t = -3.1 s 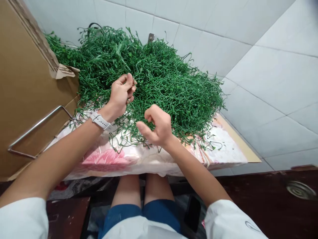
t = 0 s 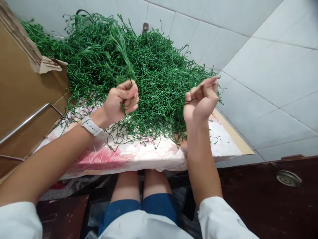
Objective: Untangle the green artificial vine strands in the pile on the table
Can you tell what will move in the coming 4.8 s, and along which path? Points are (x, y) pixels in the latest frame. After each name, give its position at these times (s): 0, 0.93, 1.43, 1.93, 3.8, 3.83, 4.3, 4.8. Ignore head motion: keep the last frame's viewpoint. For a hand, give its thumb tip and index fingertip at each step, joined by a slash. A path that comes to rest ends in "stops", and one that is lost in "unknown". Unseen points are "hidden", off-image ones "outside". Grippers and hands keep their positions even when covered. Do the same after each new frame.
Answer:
bunch of green artificial vine strands: (126, 63) (135, 71) (130, 59) (158, 11) outside outside (174, 11) (182, 18)
left hand: (144, 86)/(134, 96) (139, 89)/(135, 85) (131, 75)/(131, 75) (157, 43)/(146, 43) (151, 17)/(138, 43) (152, 22)/(140, 47) (161, 49)/(148, 66) (186, 47)/(158, 72)
right hand: (200, 79)/(188, 85) (140, 67)/(144, 81) (132, 81)/(150, 82) (149, 32)/(157, 36) (167, 33)/(177, 50) (164, 38)/(173, 52) outside/(188, 16) outside

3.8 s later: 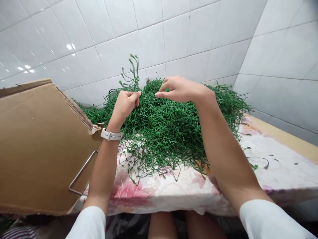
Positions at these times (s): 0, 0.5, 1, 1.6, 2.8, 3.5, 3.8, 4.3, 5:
bunch of green artificial vine strands: (132, 80) (151, 85) (155, 87) (150, 78) (153, 87) (152, 84) (151, 83) (163, 106) (152, 92)
left hand: (142, 93)/(138, 107) (153, 100)/(148, 112) (164, 99)/(153, 116) (156, 96)/(139, 114) (160, 101)/(142, 116) (163, 101)/(144, 116) (160, 98)/(142, 114) (168, 107)/(148, 117) (159, 96)/(141, 114)
right hand: (151, 96)/(163, 98) (149, 72)/(160, 83) (168, 42)/(170, 66) unknown

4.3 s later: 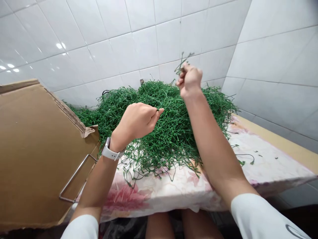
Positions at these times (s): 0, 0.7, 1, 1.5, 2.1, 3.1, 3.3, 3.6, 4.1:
bunch of green artificial vine strands: (157, 108) (146, 94) (145, 95) (145, 96) (137, 81) (149, 93) (142, 84) (149, 99) (148, 96)
left hand: (162, 109)/(143, 119) (153, 98)/(136, 115) (154, 98)/(136, 115) (154, 98)/(137, 115) (148, 88)/(149, 102) (161, 96)/(156, 115) (151, 90)/(151, 112) (156, 96)/(154, 115) (152, 92)/(154, 110)
right hand: (179, 59)/(181, 72) (169, 67)/(170, 77) (165, 69)/(171, 77) (169, 71)/(170, 76) (148, 74)/(156, 78) (161, 72)/(164, 78) (171, 76)/(173, 79) (165, 79)/(169, 86) (148, 96)/(151, 91)

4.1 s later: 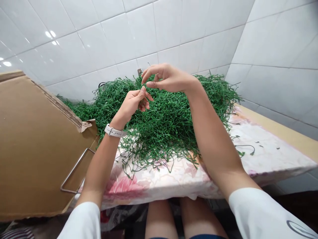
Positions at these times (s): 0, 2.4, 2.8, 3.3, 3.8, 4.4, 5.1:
green artificial vine strand: hidden hidden hidden hidden (117, 96) (124, 84) (144, 91)
left hand: (148, 82)/(151, 102) (122, 67)/(123, 69) (124, 69)/(126, 73) (123, 97)/(121, 98) (119, 97)/(118, 97) (125, 82)/(123, 85) (125, 109)/(119, 91)
right hand: (145, 86)/(148, 81) (223, 16)/outside outside/(221, 7) (164, 36)/(167, 41) (139, 73)/(141, 77) (124, 100)/(129, 93) (142, 89)/(146, 93)

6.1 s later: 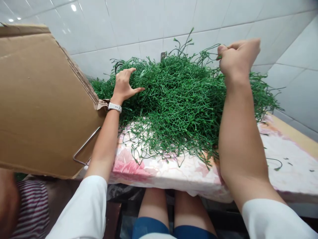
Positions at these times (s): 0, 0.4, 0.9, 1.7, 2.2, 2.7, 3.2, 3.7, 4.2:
tangled clump of green vine strands: hidden hidden hidden (128, 65) (120, 50) outside (119, 74) (121, 57) (156, 79)
left hand: (146, 89)/(137, 69) (132, 98)/(123, 77) (131, 92)/(122, 82) (131, 62)/(129, 62) (113, 41)/(124, 36) outside (116, 58)/(120, 55) (110, 28)/(104, 29) (148, 85)/(143, 69)
right hand: (218, 49)/(219, 57) (164, 86)/(169, 92) (141, 122)/(143, 122) (150, 106)/(152, 106) (152, 106)/(154, 106) (154, 70)/(158, 72) (158, 72)/(163, 79) (138, 86)/(142, 92) (153, 66)/(151, 74)

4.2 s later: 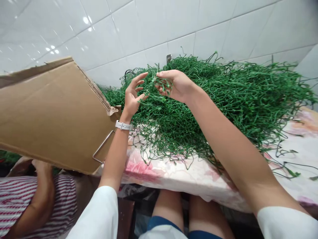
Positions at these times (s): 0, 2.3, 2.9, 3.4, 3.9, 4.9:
tangled clump of green vine strands: (159, 85) (149, 110) (150, 110) (145, 106) (147, 109) (149, 110)
left hand: (151, 92)/(146, 78) (155, 105)/(155, 105) (154, 101)/(156, 105) (151, 103)/(151, 104) (149, 100)/(151, 102) (156, 106)/(153, 105)
right hand: (155, 74)/(154, 81) (155, 86)/(161, 93) (144, 69)/(148, 81) (167, 52)/(179, 63) (178, 73)/(187, 81) (139, 107)/(143, 99)

